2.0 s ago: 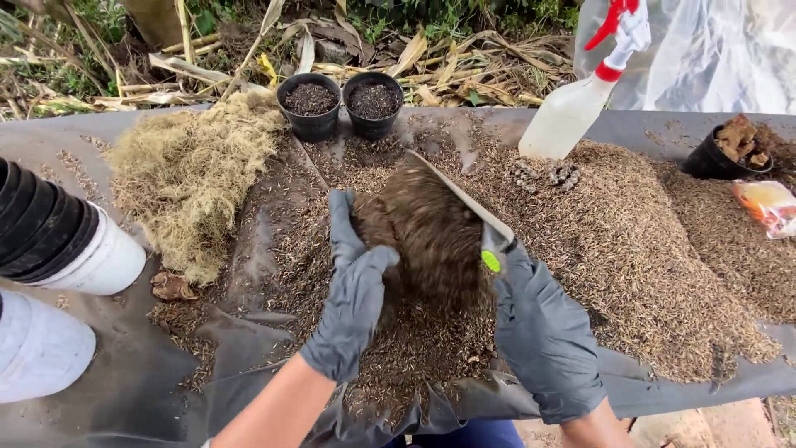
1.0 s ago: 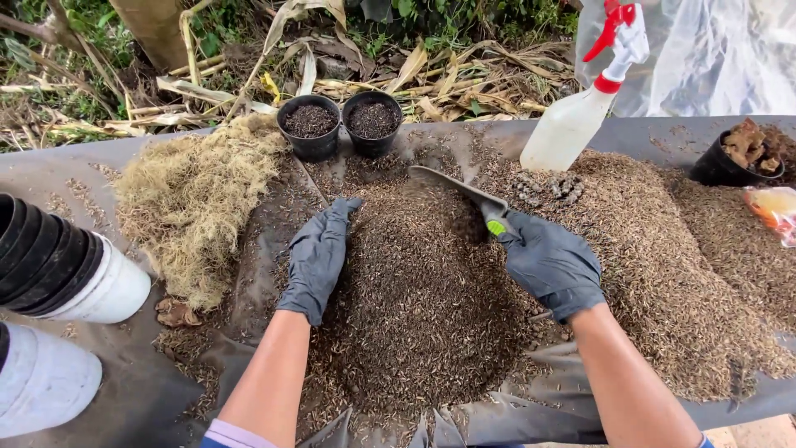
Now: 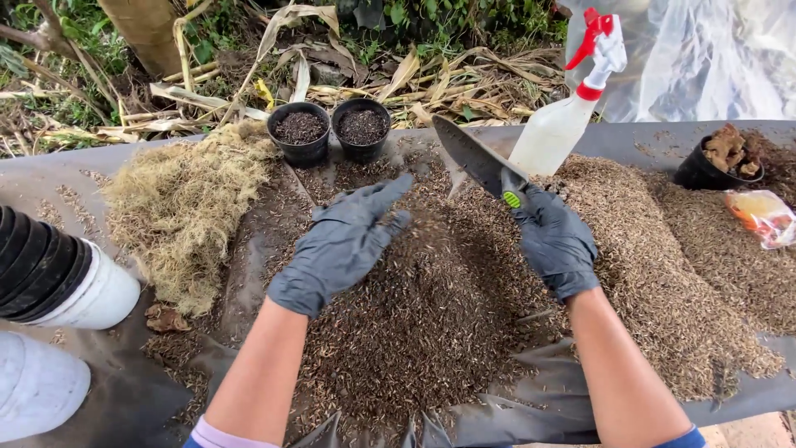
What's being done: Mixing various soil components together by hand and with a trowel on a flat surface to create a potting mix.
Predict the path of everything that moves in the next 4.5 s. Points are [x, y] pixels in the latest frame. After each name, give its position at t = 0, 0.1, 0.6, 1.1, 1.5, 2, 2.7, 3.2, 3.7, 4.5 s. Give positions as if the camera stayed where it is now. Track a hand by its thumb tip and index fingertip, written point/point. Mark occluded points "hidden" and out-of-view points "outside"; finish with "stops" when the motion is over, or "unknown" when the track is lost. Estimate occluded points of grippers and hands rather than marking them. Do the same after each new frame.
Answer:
metal hand trowel with green and black handle: [490, 168] [488, 174] [528, 363] [438, 349] [463, 194] [453, 196] [448, 185] [452, 190] [441, 198] [436, 251]
left hand: [413, 211]/[415, 174] [371, 216]/[370, 191] [258, 244]/[341, 208] [309, 214]/[337, 197] [306, 207]/[337, 200] [330, 194]/[355, 194] [389, 223]/[394, 200] [387, 216]/[397, 195] [335, 195]/[335, 192] [295, 202]/[325, 187]
right hand: [518, 216]/[524, 197] [515, 216]/[521, 194] [583, 390]/[581, 353] [514, 362]/[492, 341] [497, 231]/[503, 214] [468, 227]/[476, 208] [482, 229]/[481, 205] [477, 222]/[489, 202] [466, 226]/[469, 210] [503, 278]/[451, 252]

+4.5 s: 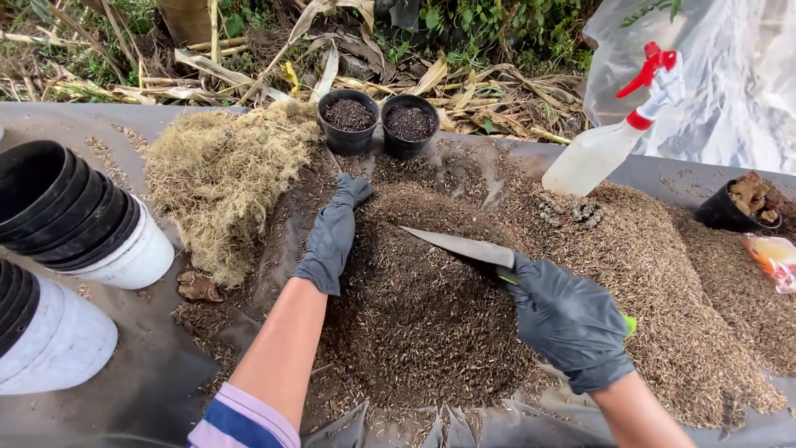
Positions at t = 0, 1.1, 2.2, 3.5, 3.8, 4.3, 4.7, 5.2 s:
metal hand trowel with green and black handle: [479, 251] [420, 301] [562, 260] [483, 168] [464, 186] [459, 166] [432, 183] [518, 187]
left hand: [339, 184]/[364, 173] [335, 185]/[351, 175] [346, 171]/[383, 174] [329, 162]/[352, 156] [328, 161]/[357, 163] [326, 154]/[360, 165] [309, 157]/[344, 159] [395, 214]/[387, 189]
right hand: [543, 286]/[496, 254] [494, 314]/[486, 318] [582, 302]/[591, 286] [508, 171]/[528, 192] [498, 204]/[501, 189] [492, 189]/[495, 180] [458, 212]/[455, 189] [539, 215]/[551, 193]

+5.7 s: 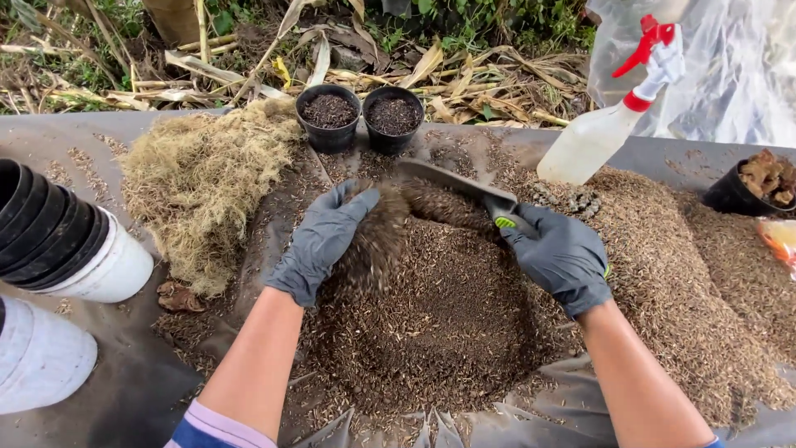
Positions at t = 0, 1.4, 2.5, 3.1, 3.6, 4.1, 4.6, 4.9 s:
metal hand trowel with green and black handle: [478, 193] [493, 175] [522, 171] [519, 173] stops
left hand: [396, 208]/[379, 193] [298, 191]/[301, 182] [490, 257]/[489, 235] [451, 226]/[492, 203] [456, 283]/[439, 220] [462, 236]/[461, 207] [454, 235]/[481, 197] [436, 238]/[484, 207]
right hand: [508, 229]/[510, 210] [517, 200]/[526, 196] [542, 206]/[557, 182] [543, 207]/[552, 188] [531, 216]/[543, 197] [536, 210]/[548, 192] stops

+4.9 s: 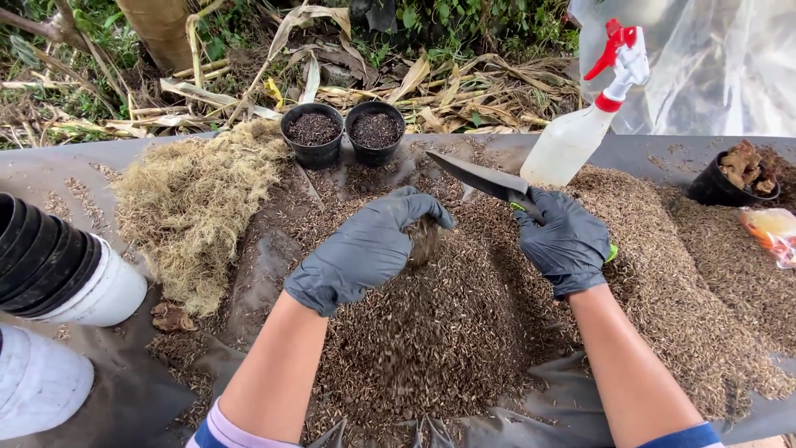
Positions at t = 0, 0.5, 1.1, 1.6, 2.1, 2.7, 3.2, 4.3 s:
metal hand trowel with green and black handle: [495, 183] [491, 189] [493, 186] [469, 203] [474, 186] [437, 199] [469, 179] [513, 252]
left hand: [412, 246]/[456, 214] [359, 194]/[355, 185] [400, 207]/[393, 183] [388, 214]/[378, 201] [340, 185]/[333, 184] [359, 193]/[358, 190] [380, 200]/[394, 186] [322, 206]/[357, 199]
right hand: [516, 211]/[529, 192] [511, 216]/[523, 197] [513, 214]/[522, 193] [495, 229]/[498, 215] [499, 215]/[507, 194] [465, 222]/[467, 213] [514, 212]/[516, 194] [535, 309]/[535, 310]

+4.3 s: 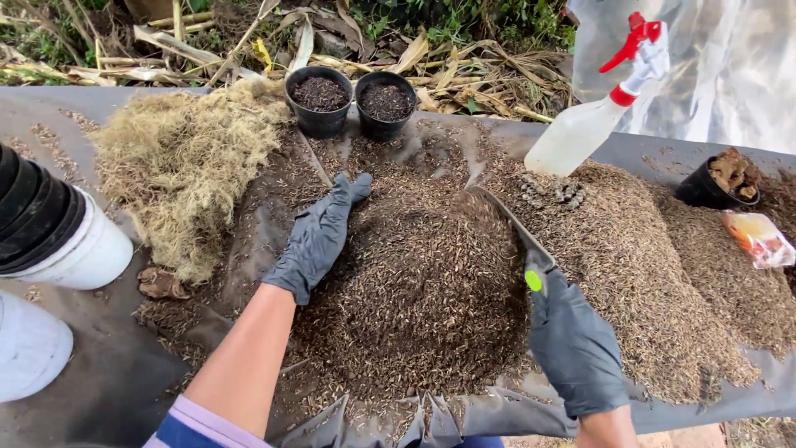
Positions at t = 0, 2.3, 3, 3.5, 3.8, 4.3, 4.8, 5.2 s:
metal hand trowel with green and black handle: [522, 238] [449, 267] [419, 251] [555, 270] [517, 265] [487, 180] [500, 173] [517, 170]
left hand: [343, 175]/[371, 173] [259, 204]/[336, 188] [270, 154]/[350, 176] [390, 207]/[368, 171] [403, 219]/[383, 179] [436, 234]/[443, 194] [455, 241]/[466, 226] [454, 213]/[459, 202]
right hand: [542, 294]/[539, 296] [482, 315]/[502, 316] [451, 299]/[470, 296] [561, 322]/[577, 304] [546, 310]/[517, 311] [518, 231]/[524, 212] [514, 221]/[532, 198] [541, 215]/[548, 195]

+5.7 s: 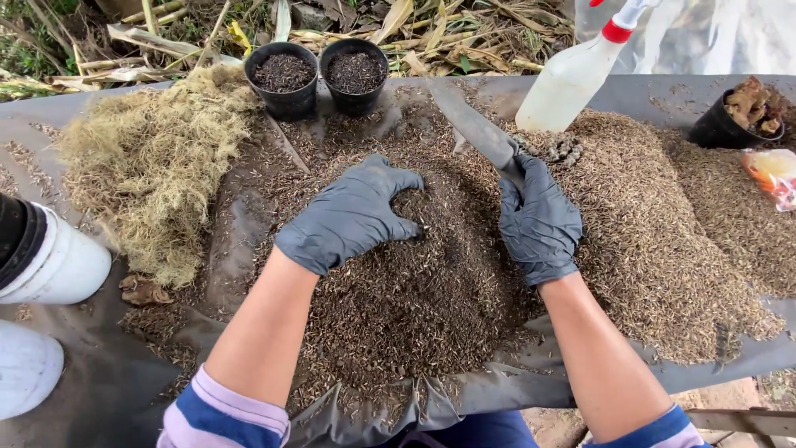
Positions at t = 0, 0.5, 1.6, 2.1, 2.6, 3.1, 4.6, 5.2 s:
metal hand trowel with green and black handle: [485, 137] [486, 137] [482, 141] [482, 143] [479, 144] [477, 144] stops
left hand: [431, 228]/[432, 185] [393, 178]/[402, 163] [412, 202]/[411, 175] [393, 193]/[403, 172] [388, 206]/[405, 187] [386, 181]/[383, 185] [417, 214]/[421, 164] [424, 197]/[434, 174]
right hand: [501, 184]/[512, 164] [506, 181]/[515, 162] [483, 214]/[513, 169] [487, 203]/[511, 171] [491, 191]/[507, 173] [487, 201]/[505, 173] [483, 207]/[507, 165] [492, 189]/[506, 168]

